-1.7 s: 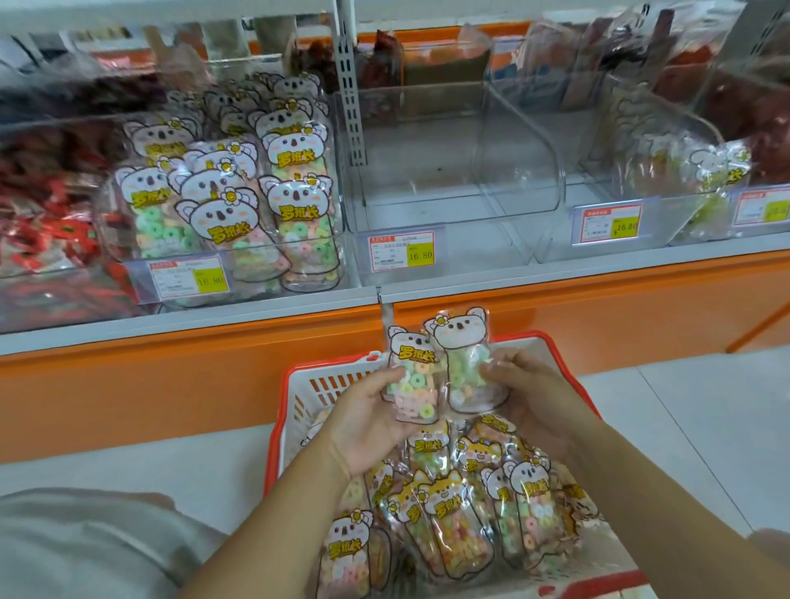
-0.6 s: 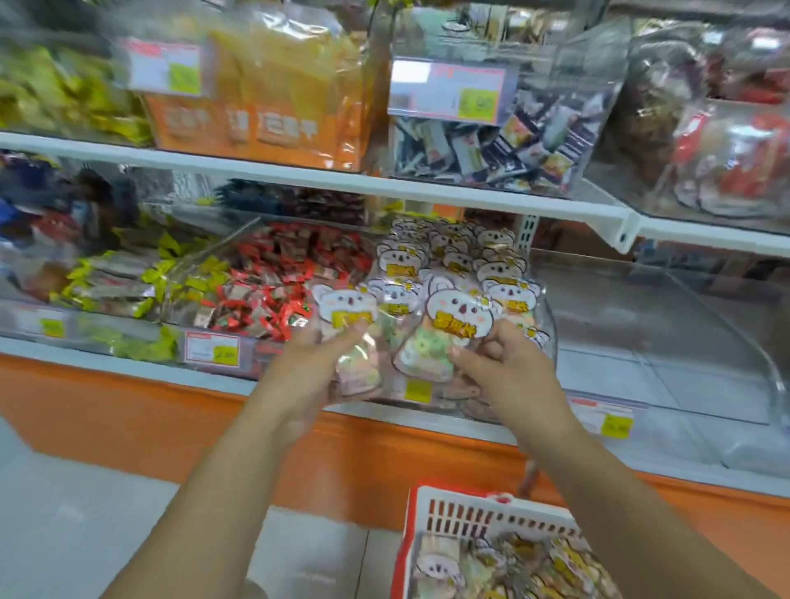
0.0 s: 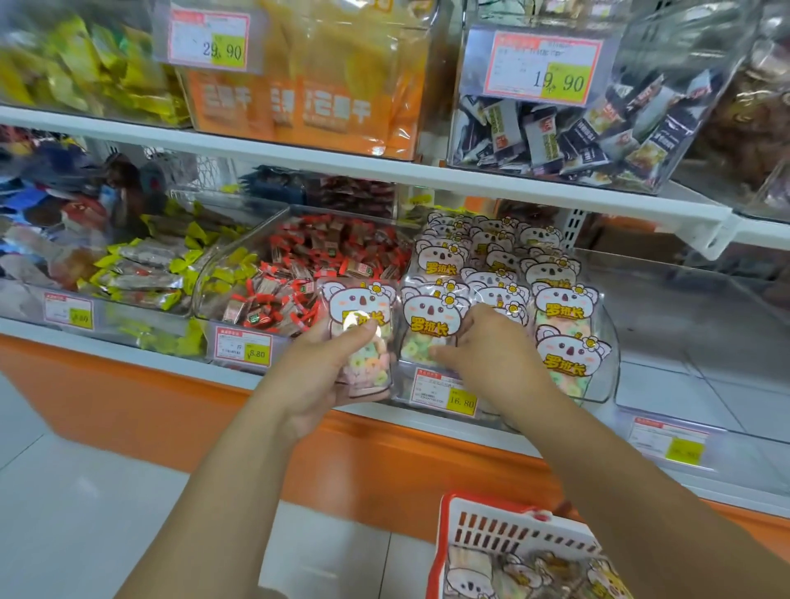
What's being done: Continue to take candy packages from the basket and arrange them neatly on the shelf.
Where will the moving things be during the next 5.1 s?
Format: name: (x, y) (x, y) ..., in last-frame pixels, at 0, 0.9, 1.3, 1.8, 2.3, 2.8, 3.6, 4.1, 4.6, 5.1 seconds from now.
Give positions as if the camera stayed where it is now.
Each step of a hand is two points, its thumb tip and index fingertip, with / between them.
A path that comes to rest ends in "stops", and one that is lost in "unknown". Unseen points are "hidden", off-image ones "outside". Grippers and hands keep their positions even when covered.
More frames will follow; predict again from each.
koala ring candy packet: (363, 337) (471, 370) (619, 342) (622, 345) (589, 345) (595, 355) (579, 358) (583, 361) (575, 365) (581, 367)
koala ring candy packet: (431, 329) (448, 353) stops
left hand: (379, 328)/(382, 318) (477, 340)/(475, 324) (529, 344)/(537, 325) (558, 350)/(577, 331) (550, 305)/(557, 316) (557, 307)/(555, 307) (553, 306)/(551, 308) (546, 337)/(545, 303) (519, 347)/(548, 307) (686, 579)/(692, 553)
right hand: (430, 343)/(459, 337) (479, 365)/(486, 360) (615, 352)/(630, 328) (620, 354)/(649, 335) (586, 357)/(615, 333) (594, 353)/(600, 309) (581, 350)/(566, 313) (590, 345)/(600, 317) (580, 342)/(590, 325) outside/(756, 588)

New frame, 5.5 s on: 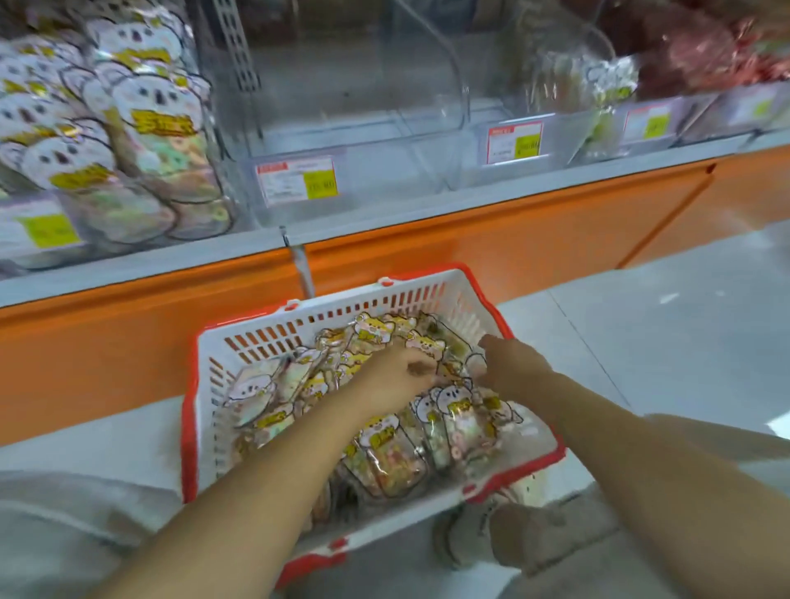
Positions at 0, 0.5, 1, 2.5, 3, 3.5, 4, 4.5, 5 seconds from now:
koala ring candy packet: hidden (417, 366) (358, 399) (350, 380) (318, 384) (237, 336) outside outside outside
koala ring candy packet: (464, 420) (464, 420) (459, 411) (382, 342) (363, 375) (299, 327) (8, 40) outside outside
left hand: (437, 375)/(439, 364) (385, 346)/(409, 387) (354, 388)/(351, 387) (336, 346)/(369, 342) (337, 361)/(362, 368) (286, 338)/(277, 297) outside outside outside
right hand: (480, 374)/(485, 357) (440, 373)/(440, 371) (442, 420)/(463, 382) (376, 356)/(388, 328) (352, 367)/(374, 372) (268, 331)/(282, 337) outside outside outside

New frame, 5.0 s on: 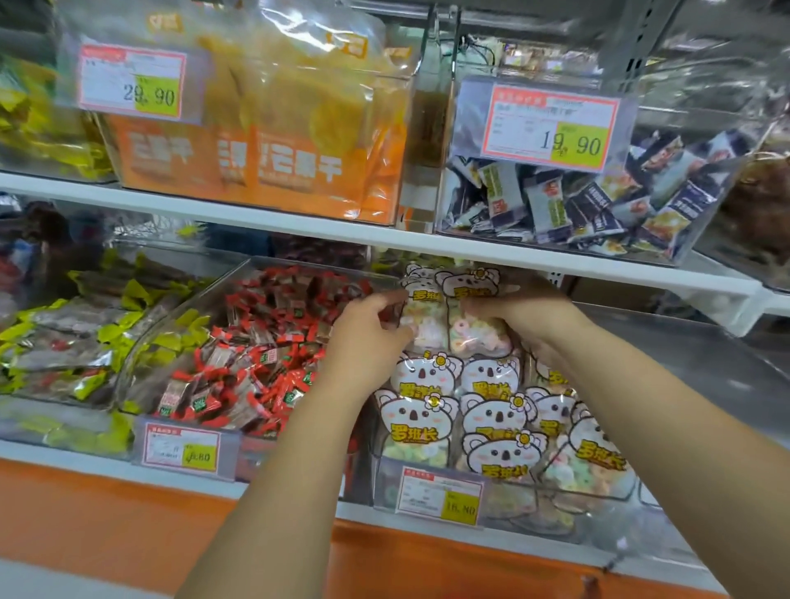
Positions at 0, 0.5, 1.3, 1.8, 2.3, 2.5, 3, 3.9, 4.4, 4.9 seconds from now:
left hand: (412, 323)/(406, 292) (408, 336)/(398, 306) (416, 332)/(388, 305) outside/(627, 580) outside outside outside outside outside outside
right hand: (450, 302)/(478, 288) (464, 311)/(496, 277) (483, 300)/(488, 306) (702, 540)/(688, 535) outside outside outside outside outside outside

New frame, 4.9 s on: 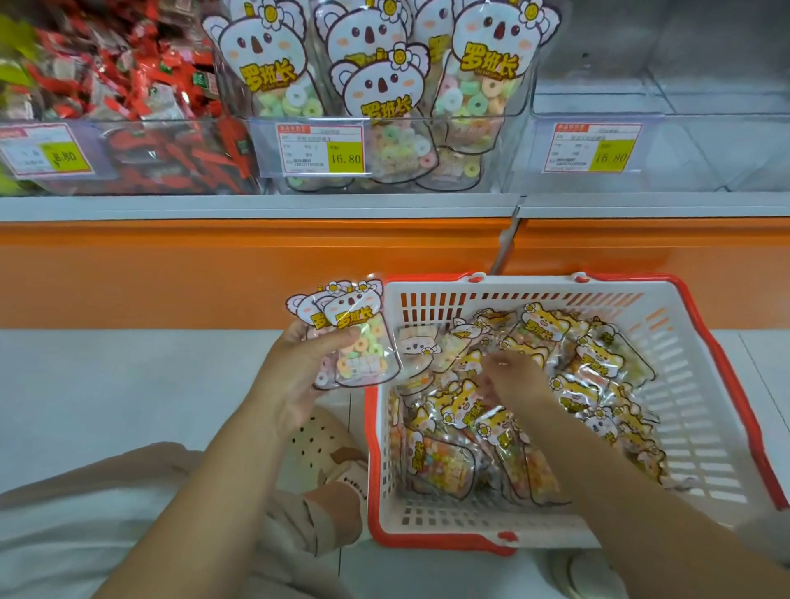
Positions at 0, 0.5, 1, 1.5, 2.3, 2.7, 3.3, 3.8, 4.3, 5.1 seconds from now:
koala ring candy packet: (316, 336) (326, 335) (371, 327) (385, 310) outside outside outside outside outside outside
koala ring candy packet: (359, 333) (372, 334) (419, 334) (434, 319) outside outside outside outside outside outside
koala ring candy packet: (475, 364) (477, 341) (511, 323) (490, 316) outside outside outside outside outside outside
left hand: (362, 333)/(328, 331) (375, 333)/(350, 322) (420, 335)/(395, 322) (459, 279)/(398, 277) outside outside outside outside outside outside
right hand: (485, 355)/(482, 361) (479, 343)/(497, 351) (516, 324)/(522, 328) (484, 322)/(475, 317) outside outside outside outside outside outside

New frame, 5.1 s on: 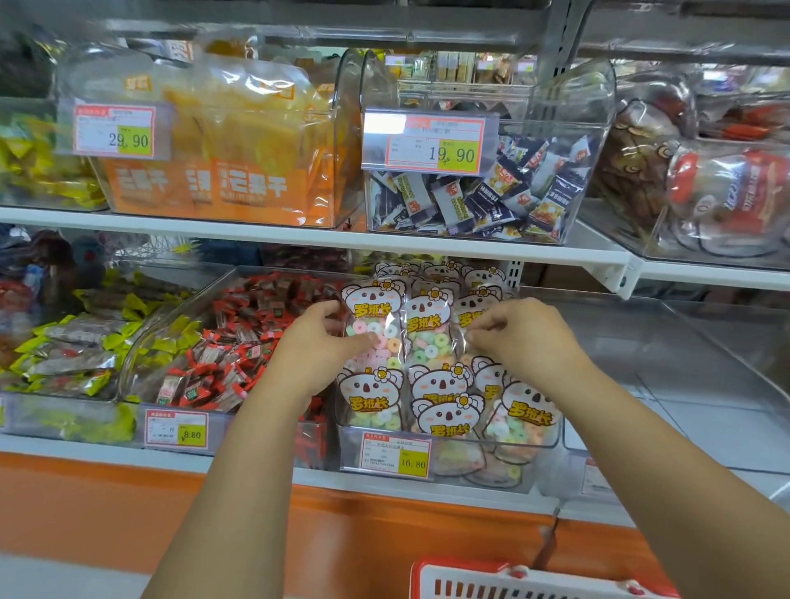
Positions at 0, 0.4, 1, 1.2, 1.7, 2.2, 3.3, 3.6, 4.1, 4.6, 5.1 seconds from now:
left hand: (375, 333)/(343, 302) (466, 472)/(484, 463) outside outside outside outside outside outside outside outside outside
right hand: (475, 323)/(470, 333) (612, 483)/(594, 477) outside outside outside outside outside outside outside outside outside

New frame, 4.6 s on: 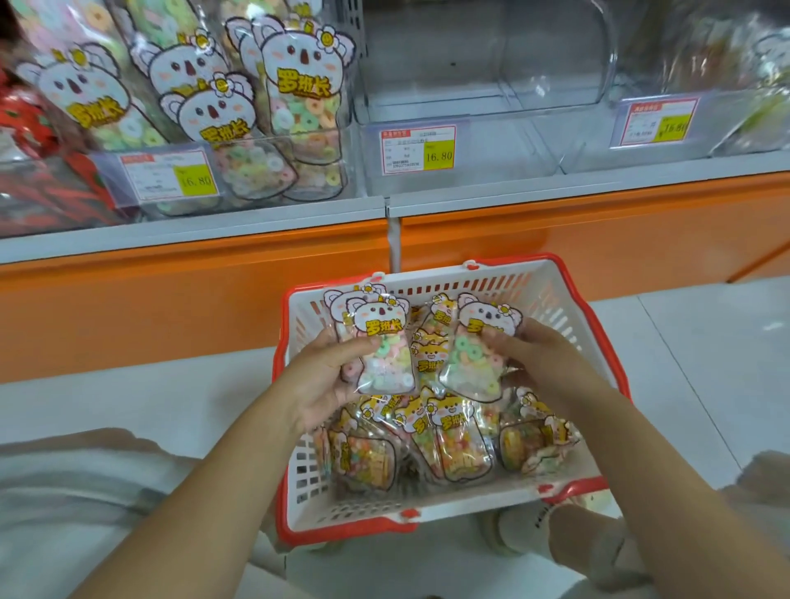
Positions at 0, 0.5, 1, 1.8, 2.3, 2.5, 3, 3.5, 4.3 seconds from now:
koala ring candy packet: (347, 327) (351, 326) (322, 290) outside outside outside outside outside outside
koala ring candy packet: (384, 345) (387, 345) (360, 315) (94, 26) (99, 28) (107, 22) outside outside outside
koala ring candy packet: (479, 348) (437, 340) (393, 318) outside outside outside outside stops
left hand: (387, 346)/(377, 335) (390, 349)/(379, 333) (371, 304)/(346, 283) (96, 14)/outside (106, 27)/outside outside outside outside outside
right hand: (481, 334)/(490, 341) (441, 313)/(454, 335) (370, 297)/(385, 306) outside outside outside outside outside outside

